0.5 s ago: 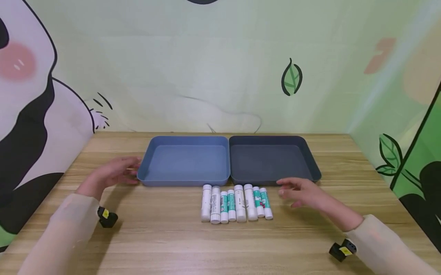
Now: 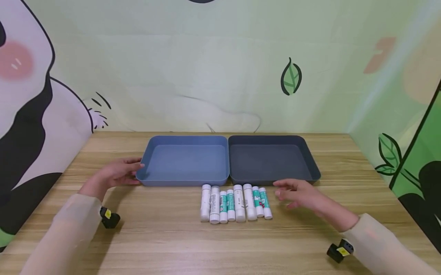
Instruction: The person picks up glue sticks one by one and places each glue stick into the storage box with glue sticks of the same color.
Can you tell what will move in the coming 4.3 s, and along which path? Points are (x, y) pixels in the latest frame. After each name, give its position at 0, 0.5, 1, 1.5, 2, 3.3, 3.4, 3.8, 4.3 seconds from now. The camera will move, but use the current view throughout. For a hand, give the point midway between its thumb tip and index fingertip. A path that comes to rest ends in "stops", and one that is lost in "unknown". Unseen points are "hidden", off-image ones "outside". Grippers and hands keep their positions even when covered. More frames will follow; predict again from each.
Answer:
green-labeled glue stick: (265, 203) (265, 203) (265, 203) (265, 203) (267, 202) (273, 174) (273, 169) (270, 148) (260, 130)
right hand: (268, 186) (266, 188) (261, 190) (259, 192) (259, 192) (264, 165) (265, 160) (262, 141) (252, 125)

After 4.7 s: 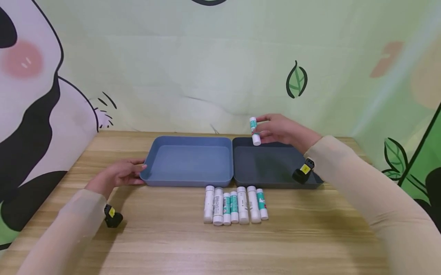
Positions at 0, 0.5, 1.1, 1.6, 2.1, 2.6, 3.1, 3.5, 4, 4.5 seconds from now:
green-labeled glue stick: (255, 131) (251, 137) (242, 154) (238, 162) stops
right hand: (248, 127) (245, 133) (238, 149) (234, 156) (233, 156) (233, 156) (242, 152) (249, 155) (256, 170) (260, 186)

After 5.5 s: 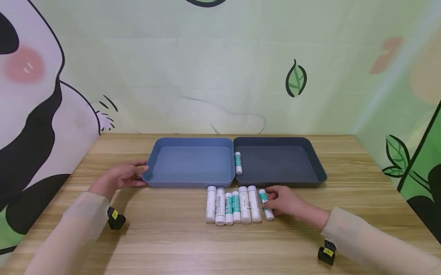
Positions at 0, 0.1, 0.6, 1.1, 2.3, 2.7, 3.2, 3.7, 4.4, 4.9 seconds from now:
green-labeled glue stick: (266, 205) (266, 205) (269, 205) (270, 197) (266, 153) (261, 148) (257, 146) (253, 147) (248, 155) (246, 159)
right hand: (259, 193) (258, 193) (259, 194) (261, 187) (258, 145) (253, 141) (249, 139) (246, 141) (243, 149) (240, 153)

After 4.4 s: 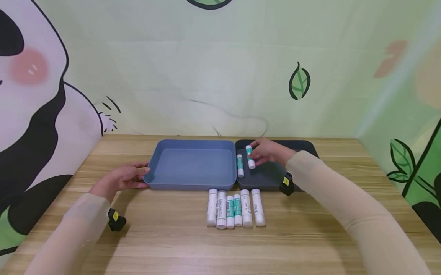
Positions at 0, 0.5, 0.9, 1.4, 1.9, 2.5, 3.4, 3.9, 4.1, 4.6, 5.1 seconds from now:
right hand: (245, 151) (242, 156) (241, 157) (240, 159) (243, 151) (251, 144) (261, 179) (260, 194) (259, 195) (253, 193) (252, 195)

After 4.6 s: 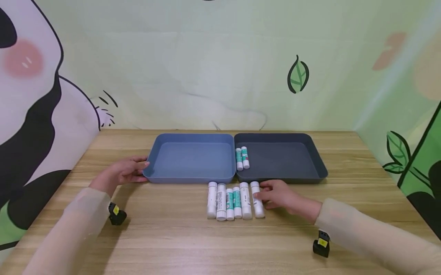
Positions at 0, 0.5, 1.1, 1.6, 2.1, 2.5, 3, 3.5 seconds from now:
white glue stick: (258, 199) (259, 201) (260, 203) (259, 181) (253, 145) (242, 133) (226, 131) (219, 138)
right hand: (252, 187) (252, 188) (252, 190) (252, 169) (246, 136) (236, 126) (223, 124) (217, 132)

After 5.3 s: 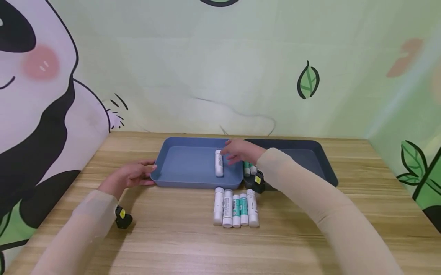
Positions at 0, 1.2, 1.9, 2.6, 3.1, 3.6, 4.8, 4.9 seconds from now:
white glue stick: (219, 163) (235, 162) stops
right hand: (220, 148) (269, 164) (262, 187) (252, 194) (249, 194) (249, 195) (251, 190) (251, 187)

